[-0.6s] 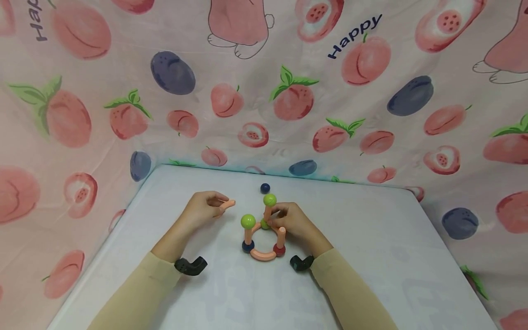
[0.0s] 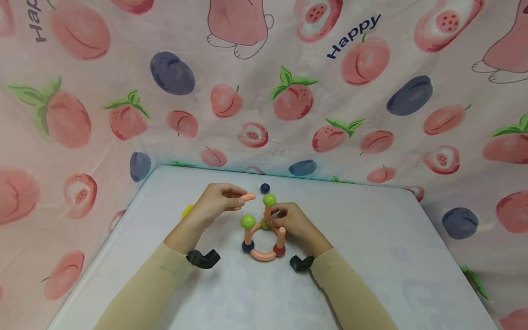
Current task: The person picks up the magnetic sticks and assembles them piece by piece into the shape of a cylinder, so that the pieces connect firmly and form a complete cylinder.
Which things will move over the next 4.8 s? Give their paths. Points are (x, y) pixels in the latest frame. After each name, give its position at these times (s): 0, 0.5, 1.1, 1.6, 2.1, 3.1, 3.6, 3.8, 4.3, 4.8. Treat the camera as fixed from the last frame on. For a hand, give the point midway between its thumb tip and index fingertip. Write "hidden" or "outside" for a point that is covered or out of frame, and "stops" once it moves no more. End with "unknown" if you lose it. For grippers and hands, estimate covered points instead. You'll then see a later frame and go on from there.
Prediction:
pink curved magnetic stick: (246, 198) (252, 199) (255, 200) (256, 201) (256, 201) (254, 203) stops
dark blue magnetic ball: (265, 188) (265, 188) (265, 188) (265, 188) (265, 188) (265, 188) (265, 188) (265, 188) (267, 190) (280, 194)
left hand: (247, 196) (253, 198) (256, 199) (256, 201) (256, 201) (241, 220) (242, 229) (242, 231) (244, 237) (247, 241)
right hand: (268, 219) (267, 219) (268, 219) (267, 218) (268, 219) (276, 205) (274, 189) (268, 186) (267, 191) (280, 193)

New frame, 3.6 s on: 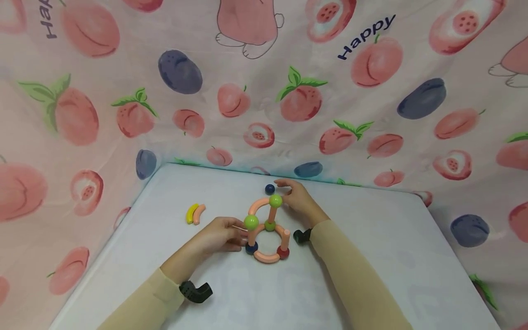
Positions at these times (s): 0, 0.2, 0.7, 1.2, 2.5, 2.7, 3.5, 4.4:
magnetic stick-and-ball frame with ring base: (268, 236) (268, 236) (268, 236) (272, 237) (282, 238) stops
pink curved magnetic stick: (258, 204) (258, 205) (258, 205) (259, 208) (267, 217) (268, 217) (268, 218) (269, 224)
dark blue magnetic ball: (270, 189) (270, 189) (272, 191) (286, 196) (307, 215) stops
left hand: (247, 230) (247, 232) (248, 238) (251, 243) (266, 252) (267, 253) (264, 222) (274, 226)
right hand: (279, 190) (273, 187) (272, 191) (285, 194) (306, 213) stops

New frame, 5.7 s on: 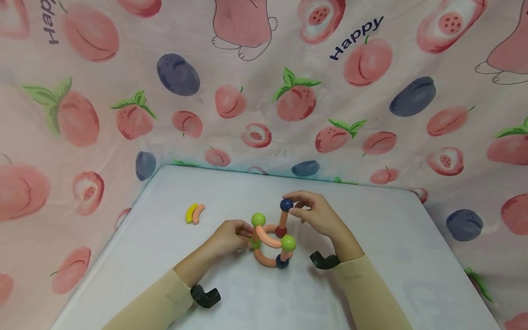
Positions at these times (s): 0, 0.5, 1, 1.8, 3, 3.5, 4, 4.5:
pink curved magnetic stick: (197, 214) (197, 214) (198, 211) (199, 208) (219, 212) (244, 198) (264, 200) (269, 202)
left hand: (255, 239) (239, 227) (206, 205) (202, 203) (226, 208) (250, 196) (268, 197) (272, 200)

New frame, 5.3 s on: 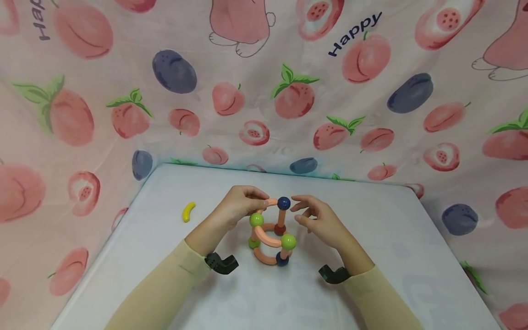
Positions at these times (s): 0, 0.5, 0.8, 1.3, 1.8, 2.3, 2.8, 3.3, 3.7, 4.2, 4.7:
magnetic stick-and-ball frame with ring base: (271, 238) (270, 237) (270, 238) (271, 235) (269, 232) (264, 230) (262, 229) (261, 227) stops
pink curved magnetic stick: (266, 238) (266, 238) (267, 238) (273, 237) (276, 234) (278, 228) (278, 223) (278, 221) (279, 218) stops
dark blue magnetic ball: (284, 203) (284, 203) (284, 202) (275, 199) (265, 197) (253, 198) (247, 199) (245, 198) stops
pink curved magnetic stick: (269, 202) (268, 202) (267, 203) (260, 204) (252, 207) (248, 213) (245, 215) stops
yellow curved magnetic stick: (187, 212) (187, 212) (187, 212) (187, 212) (187, 212) (187, 212) (187, 212) (187, 212) (188, 211) (198, 216) (218, 198)
left hand: (271, 200) (271, 199) (270, 198) (264, 200) (258, 202) (251, 206) (241, 205) (201, 197) (191, 205) (200, 212) (221, 195)
right hand: (293, 207) (292, 247) (284, 250) (289, 243) (288, 233) (284, 222) (280, 217) (278, 213) stops

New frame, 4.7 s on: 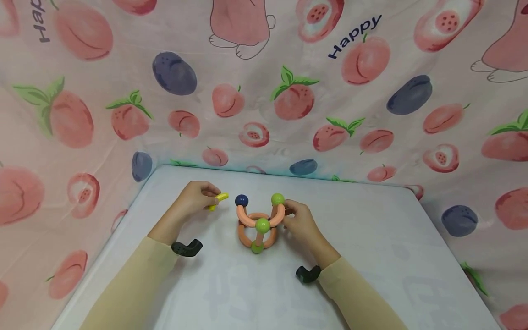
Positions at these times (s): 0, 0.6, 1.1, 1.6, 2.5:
yellow curved magnetic stick: (218, 200) (249, 182) (255, 188) (258, 190) (258, 192)
left hand: (221, 197) (252, 178) (258, 184) (261, 186) (263, 188)

